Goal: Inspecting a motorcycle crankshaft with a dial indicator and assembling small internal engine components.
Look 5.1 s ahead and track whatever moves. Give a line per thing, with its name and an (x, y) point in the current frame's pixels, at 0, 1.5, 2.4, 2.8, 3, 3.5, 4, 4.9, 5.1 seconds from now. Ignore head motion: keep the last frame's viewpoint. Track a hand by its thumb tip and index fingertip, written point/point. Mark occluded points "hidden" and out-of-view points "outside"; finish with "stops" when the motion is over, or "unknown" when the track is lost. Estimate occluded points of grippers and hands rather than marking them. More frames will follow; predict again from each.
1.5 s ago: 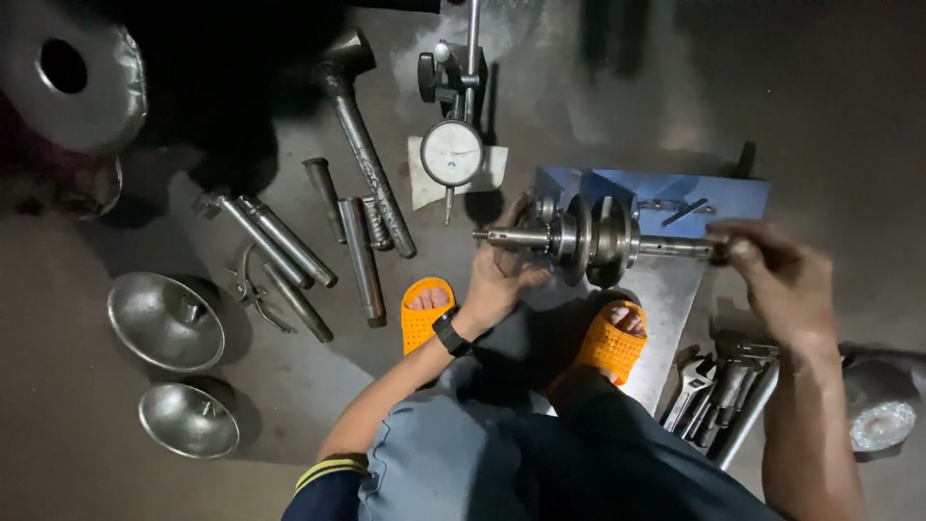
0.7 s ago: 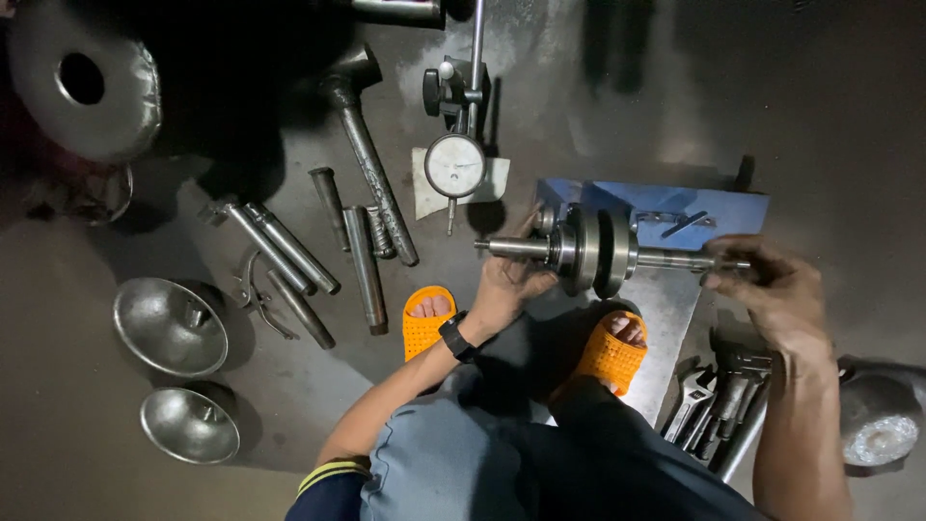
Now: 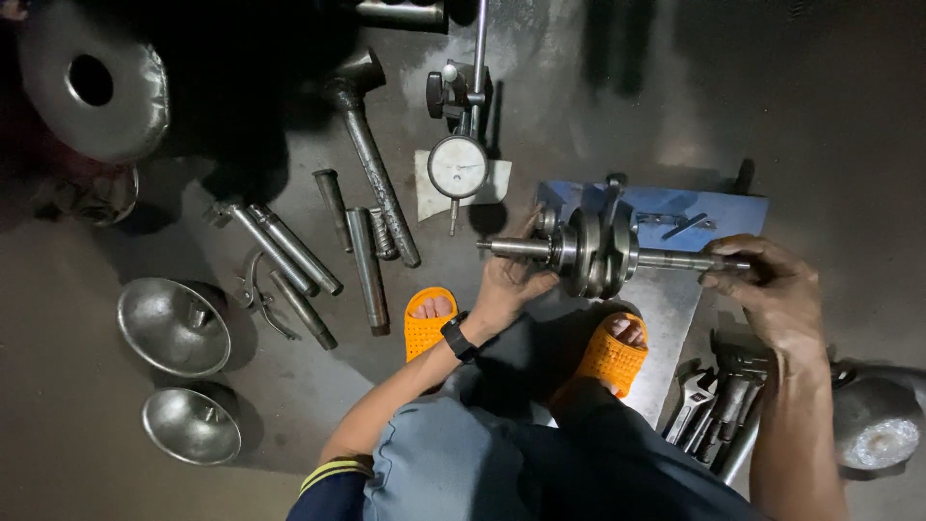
steel crankshaft with connecting rod: (600, 252) (600, 253) (600, 253) (594, 253) (588, 253) (541, 417) (256, 485) (250, 500) outside
left hand: (557, 278)/(538, 213) (554, 280)/(543, 222) (556, 279)/(538, 215) (537, 255)/(530, 218) (529, 256)/(524, 240) (448, 432)/(563, 361) (228, 506)/(208, 473) (324, 510)/(249, 514) outside
right hand: (705, 282)/(715, 252) (711, 275)/(713, 259) (709, 280)/(717, 253) (664, 222)/(661, 179) (645, 294)/(653, 252) (617, 422)/(621, 393) (358, 419)/(347, 395) outside/(237, 517) outside

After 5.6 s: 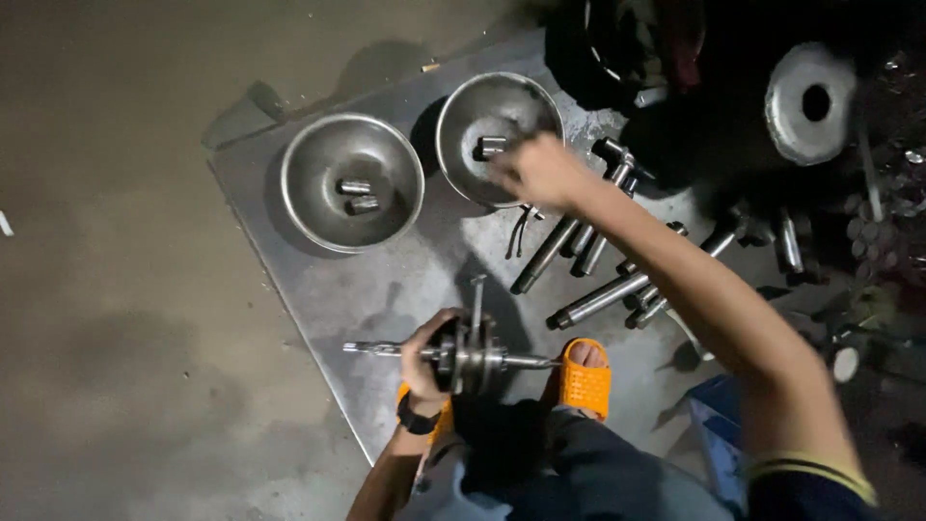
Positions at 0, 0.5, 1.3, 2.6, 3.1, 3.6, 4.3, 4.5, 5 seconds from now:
steel crankshaft with connecting rod: (467, 355) (454, 339) (458, 366) (463, 374) (460, 373) (464, 368) (479, 378) (486, 380) (489, 384)
short steel piston pin: (493, 143) (497, 130) (479, 280) (478, 290) (475, 289) (479, 285) (513, 304) (513, 308) (519, 311)
left hand: (429, 325)/(465, 330) (405, 323)/(444, 307) (401, 345)/(452, 330) (424, 350)/(460, 345) (425, 359)/(455, 338) (428, 349)/(459, 332) (452, 351)/(473, 334) (452, 348)/(472, 335) (446, 345)/(466, 341)
right hand: (496, 187)/(503, 187) (496, 144)/(506, 126) (488, 289)/(485, 276) (487, 297)/(489, 285) (477, 297)/(477, 285) (478, 290)/(478, 281) (539, 308)/(472, 277) (527, 311)/(480, 283) (503, 325)/(484, 306)

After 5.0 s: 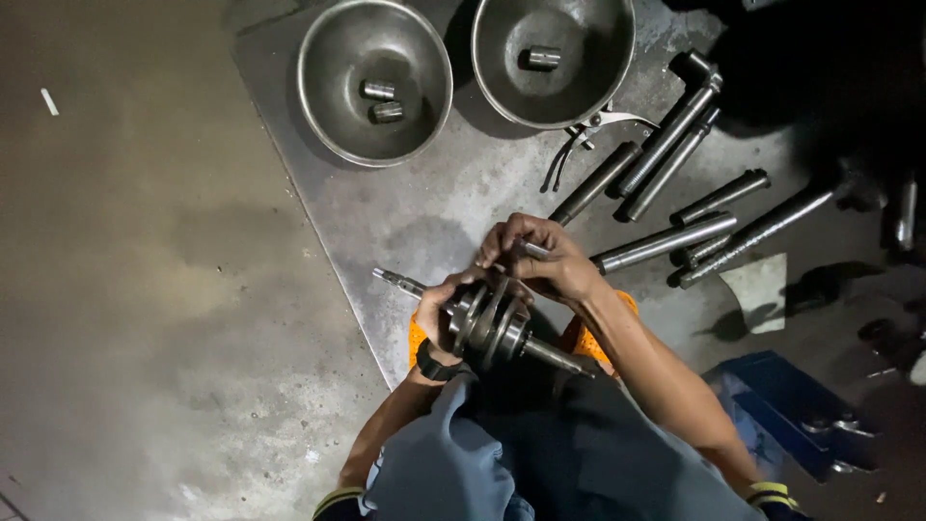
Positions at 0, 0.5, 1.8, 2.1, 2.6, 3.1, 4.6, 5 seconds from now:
steel crankshaft with connecting rod: (486, 324) (479, 327) hidden hidden hidden hidden outside outside
short steel piston pin: (532, 250) (605, 187) hidden hidden hidden hidden outside outside
left hand: (447, 276)/(468, 275) (422, 269)/(445, 284) unknown
right hand: (511, 264)/(495, 240) (647, 203)/(543, 143) unknown

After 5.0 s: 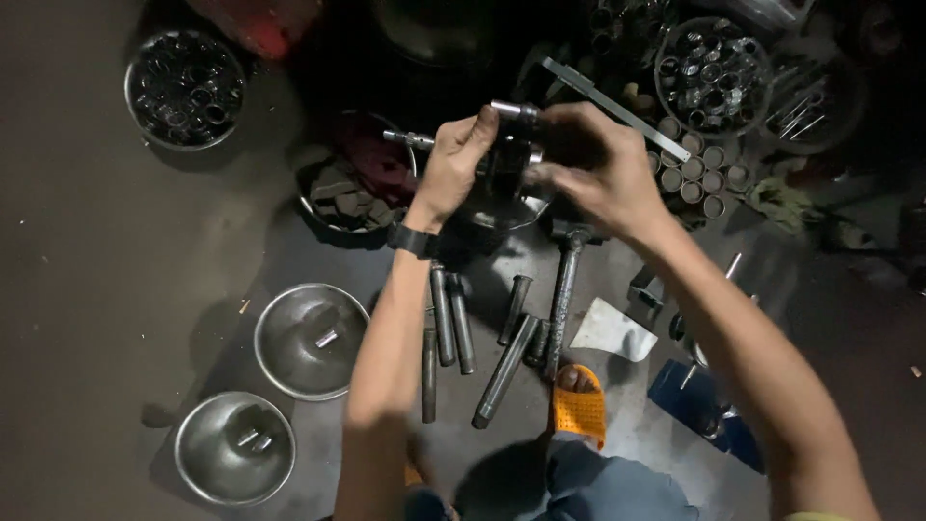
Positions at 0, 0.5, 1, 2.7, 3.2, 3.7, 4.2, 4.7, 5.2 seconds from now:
short steel piston pin: (511, 110) (517, 133) (520, 122) hidden hidden (479, 286) (499, 308) stops
clear plastic bag of small parts: hidden hidden hidden hidden hidden hidden outside outside (653, 80)
left hand: (492, 116)/(502, 150) (506, 157)/(519, 145) (508, 128)/(529, 131) unknown
right hand: (526, 166)/(539, 117) (532, 140)/(528, 117) (528, 134)/(531, 98) unknown

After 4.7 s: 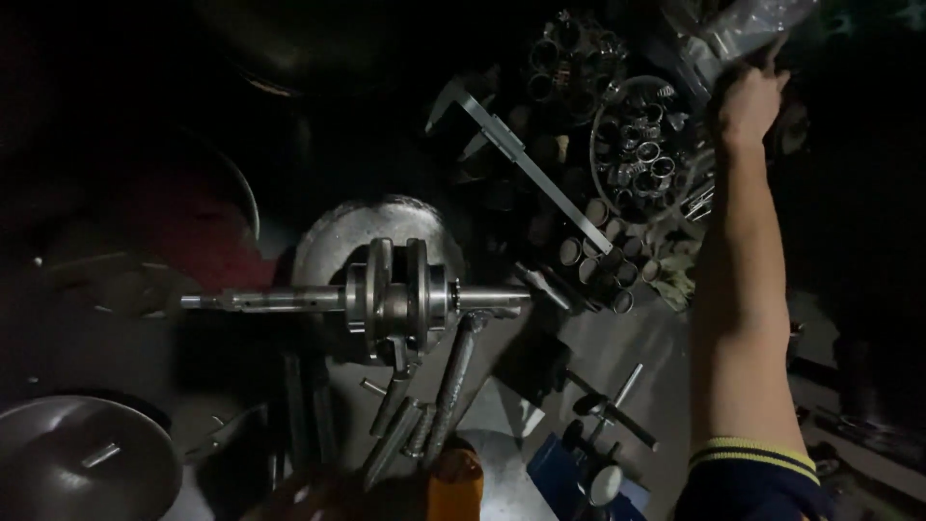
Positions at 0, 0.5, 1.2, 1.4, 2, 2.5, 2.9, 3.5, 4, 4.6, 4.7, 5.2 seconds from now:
clear plastic bag of small parts: (752, 26) (596, 191) outside outside outside outside outside outside outside outside outside outside

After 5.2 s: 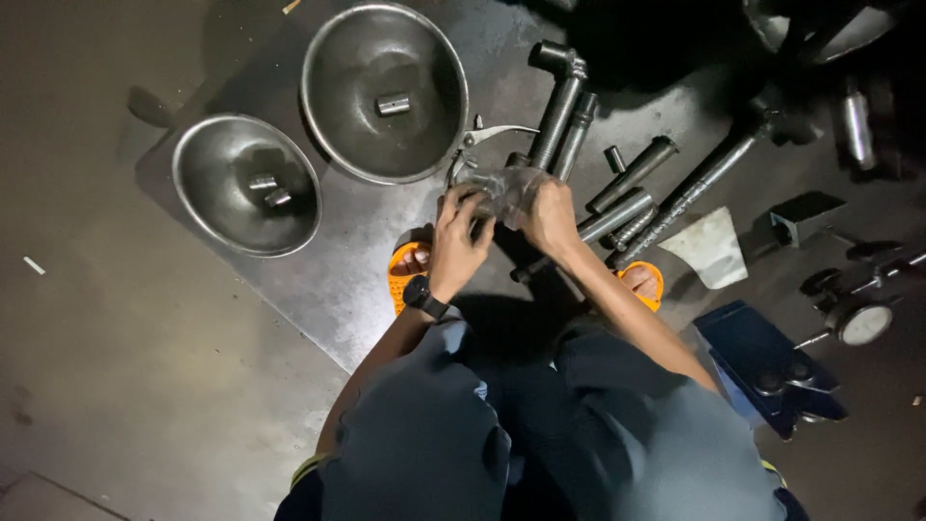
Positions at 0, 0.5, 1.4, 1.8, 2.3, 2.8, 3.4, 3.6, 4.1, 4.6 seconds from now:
clear plastic bag of small parts: (499, 195) (511, 195) (539, 193) (545, 195) (533, 196) (533, 199) (521, 200) (550, 193) (541, 202) (547, 202)
left hand: (493, 219)/(486, 196) (489, 216)/(479, 190) (562, 165)/(567, 159) (588, 181)/(599, 180) (579, 175)/(585, 174) (577, 177)/(595, 172) (593, 194)/(591, 222) (586, 179)/(572, 190) (593, 199)/(585, 188) (586, 190)/(579, 170)
right hand: (504, 197)/(514, 192) (565, 209)/(576, 208) (604, 197)/(613, 171) (580, 187)/(596, 177) (587, 209)/(581, 201) (659, 160)/(669, 163) (618, 167)/(621, 170) (627, 182)/(629, 172) (627, 177)/(625, 160) (611, 172)/(610, 167)

